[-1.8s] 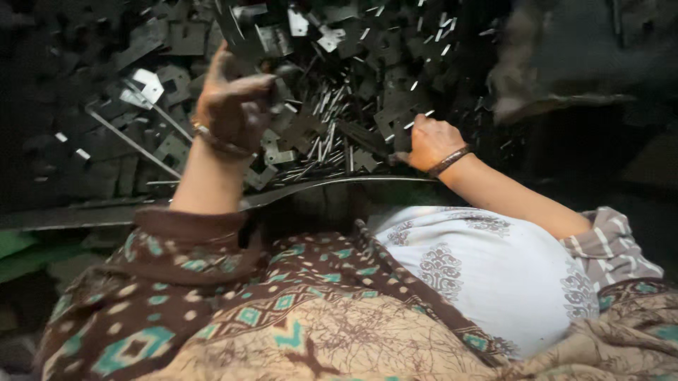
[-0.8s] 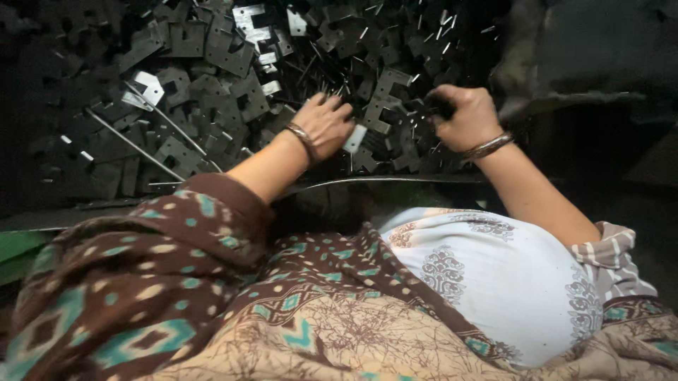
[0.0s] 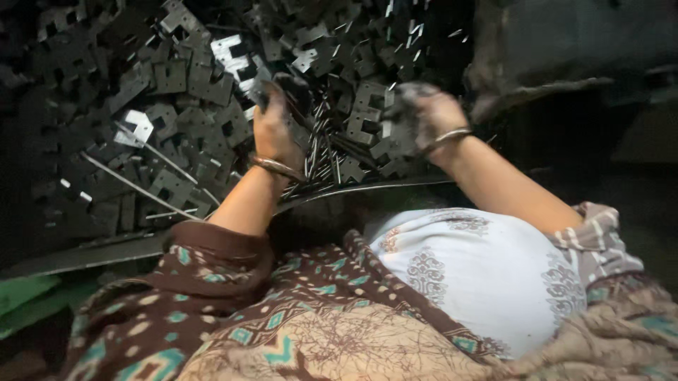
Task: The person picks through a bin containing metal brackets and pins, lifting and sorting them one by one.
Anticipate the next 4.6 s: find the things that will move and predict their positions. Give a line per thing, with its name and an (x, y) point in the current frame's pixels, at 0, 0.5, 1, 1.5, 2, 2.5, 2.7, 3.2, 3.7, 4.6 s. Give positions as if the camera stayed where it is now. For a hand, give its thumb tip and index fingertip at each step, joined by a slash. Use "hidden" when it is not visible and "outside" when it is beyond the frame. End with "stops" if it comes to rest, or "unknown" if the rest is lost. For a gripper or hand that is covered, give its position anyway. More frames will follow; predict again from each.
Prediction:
notched metal hinge plate: (400, 108) (385, 70) (468, 43) (561, 12) (561, 12) (561, 12) (561, 12) hidden hidden hidden
notched metal hinge plate: (278, 95) (352, 69) hidden hidden hidden hidden hidden hidden hidden hidden
notched metal hinge plate: hidden hidden hidden (377, 102) (382, 101) (375, 105) (352, 88) (469, 50) (579, 14) hidden
notched metal hinge plate: hidden hidden hidden (305, 74) (288, 94) (269, 116) (330, 120) hidden hidden hidden
left hand: (294, 92)/(298, 81) (341, 76)/(360, 78) (342, 144)/(354, 99) (314, 106)/(317, 72) (317, 149)/(330, 140) (273, 89)/(274, 85) (315, 96)/(335, 82) (289, 149)/(283, 120) (311, 141)/(304, 129) (299, 137)/(300, 110)
right hand: (411, 93)/(408, 76) (402, 89)/(385, 44) unknown

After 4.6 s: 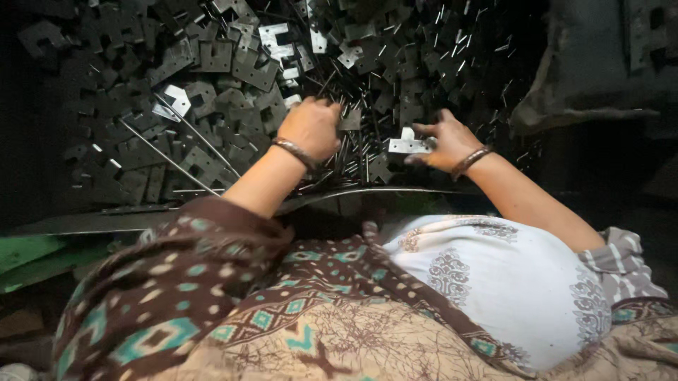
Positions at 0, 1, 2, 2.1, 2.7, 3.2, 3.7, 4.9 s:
notched metal hinge plate: (411, 143) (423, 56) hidden hidden hidden hidden hidden hidden
notched metal hinge plate: hidden hidden (298, 156) (302, 151) (322, 130) (310, 113) (346, 113) hidden
notched metal hinge plate: hidden hidden hidden hidden (422, 127) (414, 92) (366, 119) hidden
left hand: (332, 136)/(336, 110) (372, 120)/(363, 102) (307, 74)/(309, 73) (342, 110)/(330, 101) (329, 144)/(326, 137) (332, 130)/(339, 102) (327, 84)/(377, 96) (311, 135)/(310, 125)
right hand: (414, 159)/(415, 126) (452, 85)/(453, 47) (429, 99)/(428, 57) (445, 93)/(441, 61) (434, 127)/(437, 104) (433, 101)/(430, 93) (379, 145)/(366, 96) (407, 131)/(409, 96)

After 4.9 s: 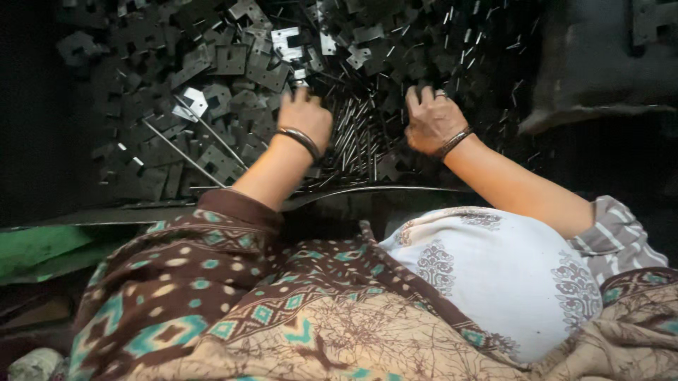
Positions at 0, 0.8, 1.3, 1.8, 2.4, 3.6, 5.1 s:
notched metal hinge plate: hidden (332, 135) (346, 91) (280, 94) (335, 124) hidden hidden
notched metal hinge plate: hidden (399, 140) (391, 152) (423, 113) (346, 132) hidden hidden
notched metal hinge plate: hidden hidden hidden hidden hidden (238, 133) (303, 115)
left hand: (316, 131)/(315, 121) (334, 141)/(347, 120) (294, 69)/(331, 44) (278, 103)/(283, 72) (325, 95)/(370, 113) (235, 101)/(220, 62) (316, 105)/(322, 101)
right hand: (413, 126)/(414, 90) (408, 151)/(406, 123) (410, 154)/(392, 143) (410, 119)/(413, 101) (356, 154)/(346, 115) (445, 132)/(449, 118) (410, 123)/(402, 101)

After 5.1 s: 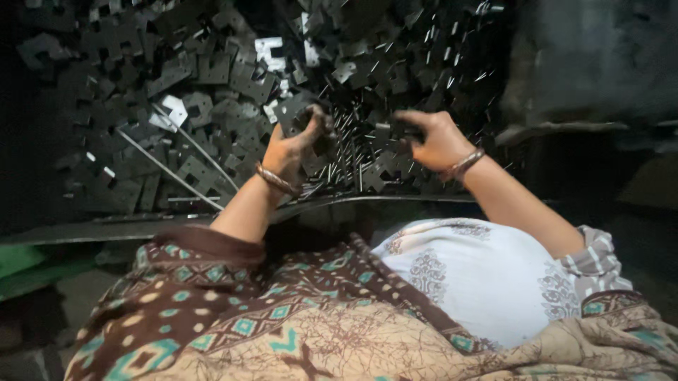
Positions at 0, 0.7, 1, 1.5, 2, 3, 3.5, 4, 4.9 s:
notched metal hinge plate: (302, 125) (330, 144) (346, 128) hidden hidden hidden hidden hidden hidden
notched metal hinge plate: (400, 130) (411, 109) (362, 133) (564, 69) (623, 13) hidden hidden hidden hidden
notched metal hinge plate: hidden hidden hidden (430, 146) (430, 146) (404, 120) (366, 114) (451, 86) (639, 23)
left hand: (315, 117)/(321, 113) (332, 118)/(358, 114) (323, 92)/(367, 93) (268, 111)/(255, 87) (302, 143)/(306, 133) (328, 114)/(328, 112) (351, 90)/(368, 91) (279, 102)/(275, 92) (281, 93)/(279, 52)
right hand: (404, 141)/(397, 119) (416, 127)/(408, 104) (374, 151)/(359, 111) (544, 67)/(582, 19) (604, 45)/outside (413, 108)/(411, 96) (380, 131)/(380, 101) (649, 27)/outside (401, 130)/(383, 115)

